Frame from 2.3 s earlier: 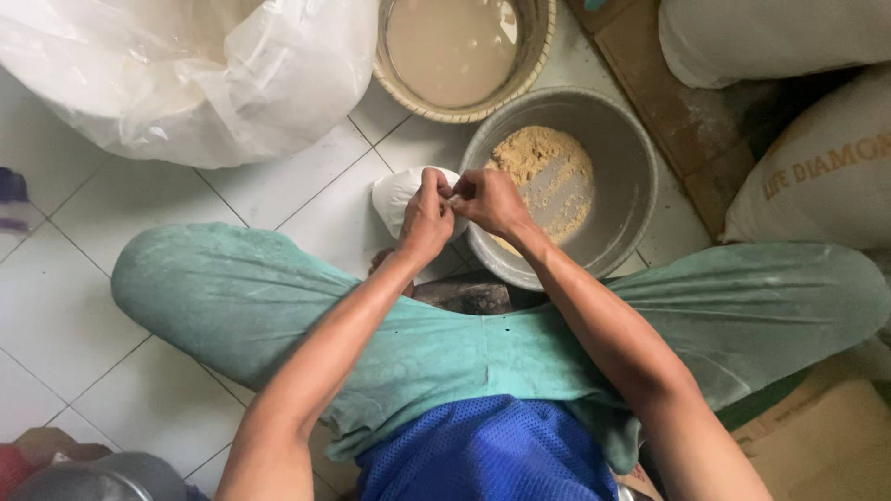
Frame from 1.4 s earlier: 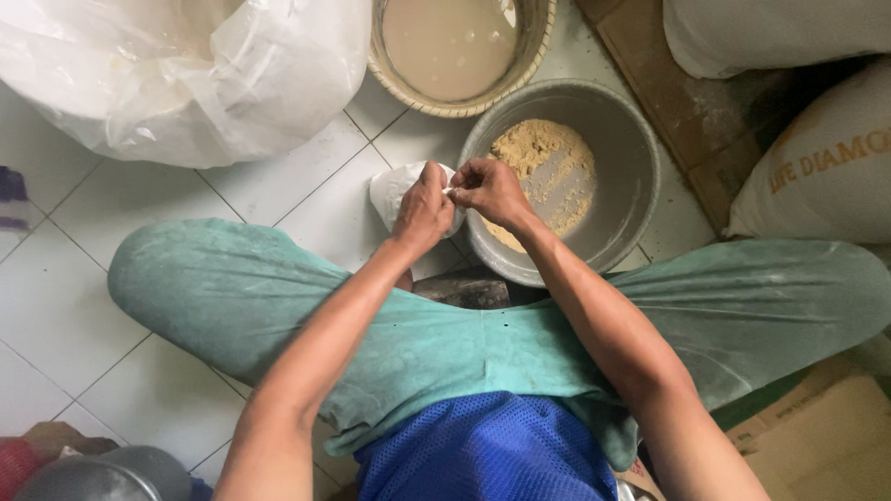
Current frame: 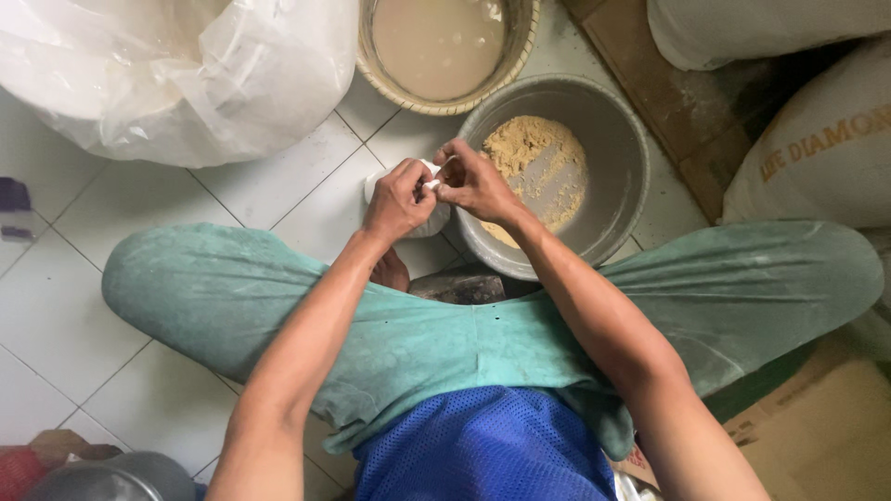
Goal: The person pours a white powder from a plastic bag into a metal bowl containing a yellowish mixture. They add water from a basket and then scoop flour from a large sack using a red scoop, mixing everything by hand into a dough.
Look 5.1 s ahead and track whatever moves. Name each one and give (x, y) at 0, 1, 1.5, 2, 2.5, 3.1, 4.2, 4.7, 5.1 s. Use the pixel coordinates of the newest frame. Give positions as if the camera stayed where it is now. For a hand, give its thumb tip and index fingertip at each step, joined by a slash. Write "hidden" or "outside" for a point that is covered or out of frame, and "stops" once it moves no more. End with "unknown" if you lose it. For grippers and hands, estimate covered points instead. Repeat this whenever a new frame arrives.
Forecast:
small white plastic bag of powder: (415, 206) (415, 201) (412, 198) (406, 181) (399, 174) (480, 220) (605, 286) (619, 291) (613, 285)
left hand: (427, 187)/(426, 177) (415, 193)/(411, 182) (402, 181)/(401, 173) (386, 148)/(378, 141) (370, 130)/(387, 126) (461, 214)/(498, 182) (618, 244)/(608, 252) (638, 247)/(602, 256) (629, 247)/(613, 258)
right hand: (436, 189)/(442, 164) (429, 194)/(438, 189) (432, 194)/(431, 178) (440, 181)/(444, 177) (416, 174)/(412, 167) (530, 91)/(523, 89) (602, 181)/(621, 179) (610, 179)/(633, 185) (611, 173)/(631, 179)

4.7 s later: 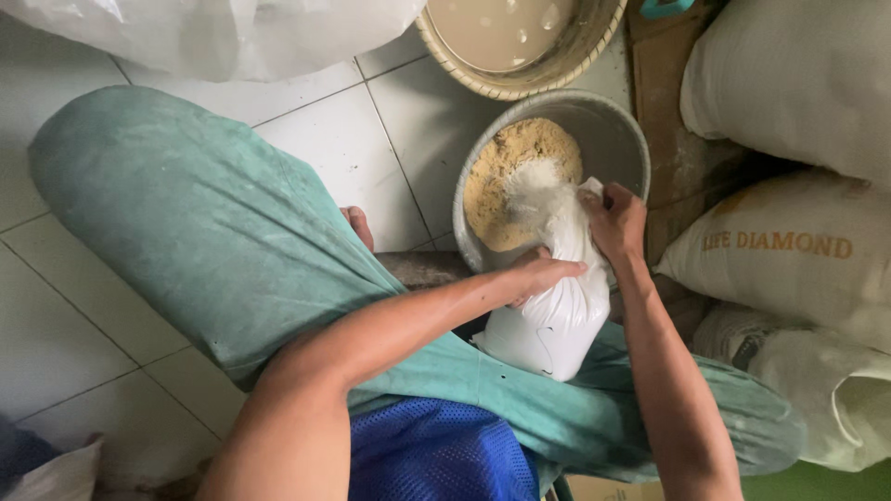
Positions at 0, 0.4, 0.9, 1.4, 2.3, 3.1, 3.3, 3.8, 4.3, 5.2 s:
small white plastic bag of powder: (553, 296) (549, 290) (544, 265) (584, 256) (692, 148) (645, 194) (652, 206) (741, 304) (709, 399) (675, 500)
left hand: (583, 265)/(543, 258) (576, 263)/(552, 264) (565, 248)/(546, 239) (564, 286)/(526, 264) (812, 57)/outside (701, 134)/(710, 143) (687, 134)/(714, 119) (817, 253)/outside outside (478, 96)/(499, 56)
right hand: (582, 198)/(597, 209) (584, 192)/(597, 203) (600, 182)/(604, 188) (672, 288)/(670, 285) (811, 187)/(822, 185) (756, 255)/(771, 256) (765, 272)/(777, 272) (845, 409)/(843, 411) unknown

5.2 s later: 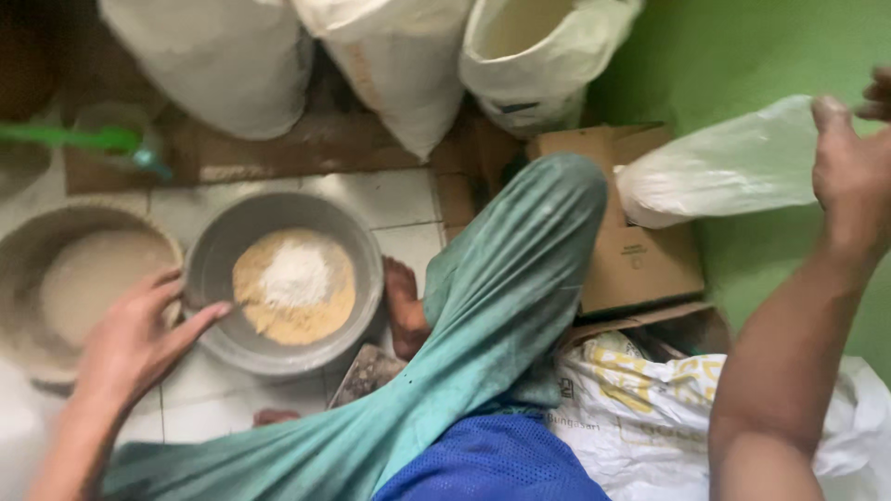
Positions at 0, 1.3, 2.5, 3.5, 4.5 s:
beige-pink plastic basin: (84, 285) (84, 285) (84, 295) (79, 303) (65, 288)
left hand: (214, 314)/(191, 288) (337, 389)/(312, 351) (166, 354)/(157, 393) (205, 350)/(209, 339) (191, 354)/(180, 345)
right hand: (814, 118)/(868, 86) (378, 289)/(367, 279) (337, 306)/(325, 266) (347, 339)/(327, 337) (315, 281)/(297, 267)

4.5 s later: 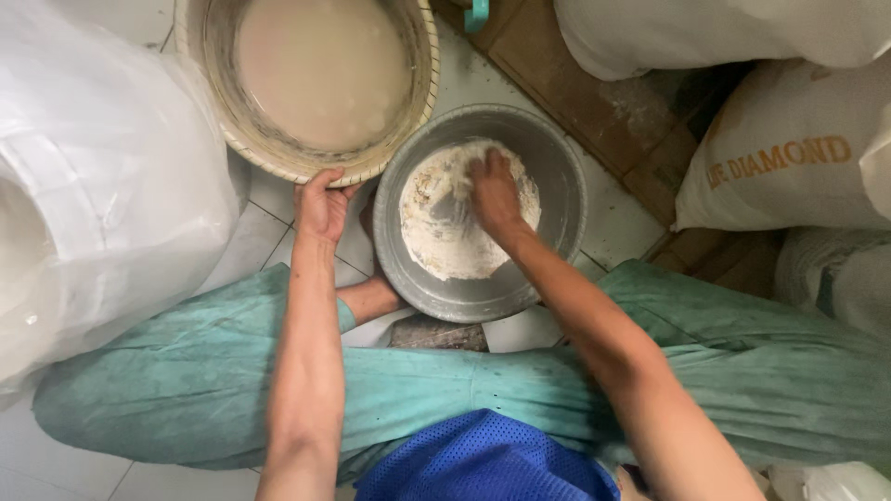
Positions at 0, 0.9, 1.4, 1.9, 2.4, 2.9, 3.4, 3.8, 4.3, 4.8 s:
beige-pink plastic basin: (312, 67) (295, 39) (331, 66) (372, 109) (418, 133) (428, 147) (470, 225) (468, 230) (456, 210) (456, 210)
left hand: (337, 170)/(331, 147) (325, 141)/(324, 117) (343, 183)/(344, 160) (342, 233)/(334, 198) (358, 239)/(355, 211) (357, 242)/(304, 180) (369, 276)/(325, 230) (375, 272)/(324, 236) (369, 265)/(308, 222) (373, 267)/(309, 223)
right hand: (471, 193)/(469, 163) (483, 259)/(484, 229) (499, 190)/(488, 170) (482, 226)/(482, 199) (503, 200)/(503, 183) (503, 192)/(518, 159) (500, 204)/(502, 169) (466, 253)/(454, 222) (477, 260)/(463, 229) (477, 194)/(472, 158)

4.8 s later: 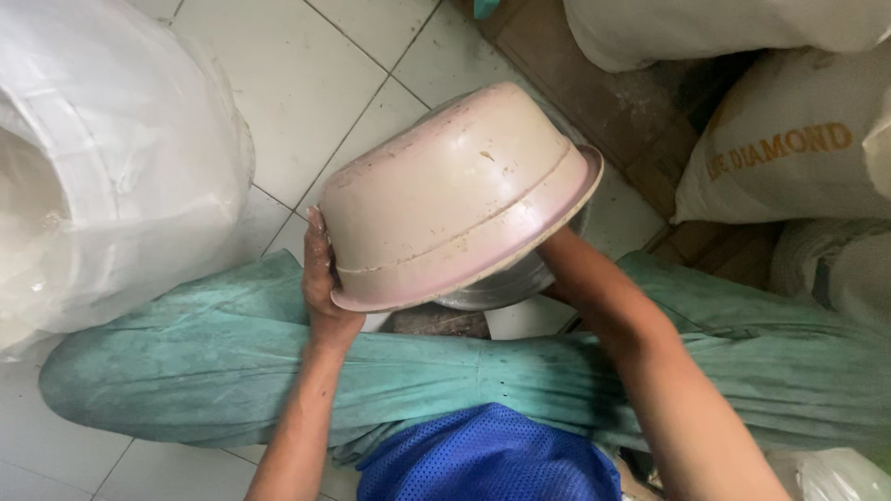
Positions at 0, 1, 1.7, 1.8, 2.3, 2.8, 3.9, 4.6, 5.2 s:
beige-pink plastic basin: (459, 199) (462, 201) (461, 202) (461, 201) (453, 210) (429, 197) (56, 352) (113, 438) (100, 445)
left hand: (375, 257)/(312, 211) (379, 259)/(321, 213) (371, 257)/(319, 212) (372, 257)/(319, 211) (368, 258)/(318, 212) (337, 267)/(302, 218) (181, 456)/(190, 442) (105, 413)/(104, 394) (246, 262)/(229, 242)
right hand: (477, 188)/(472, 153) (486, 207)/(482, 172) (449, 222)/(442, 187) (454, 213)/(450, 177) (490, 210)/(488, 174) (469, 275)/(459, 251) (452, 223)/(445, 214) (506, 145)/(511, 128) (444, 152)/(445, 137)

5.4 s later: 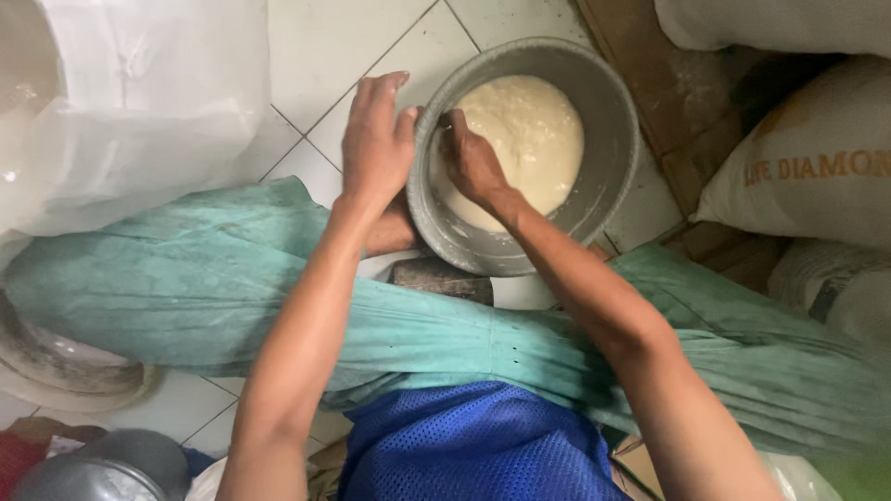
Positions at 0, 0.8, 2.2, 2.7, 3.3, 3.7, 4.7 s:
left hand: (407, 109)/(404, 80) (414, 125)/(411, 123) (386, 170)/(373, 135) (524, 28)/outside outside outside outside
right hand: (449, 145)/(445, 118) (513, 224)/(513, 218) (442, 165)/(440, 158) (496, 174)/(505, 130) (455, 172)/(443, 156) (501, 173)/(505, 138) (500, 200)/(495, 157)

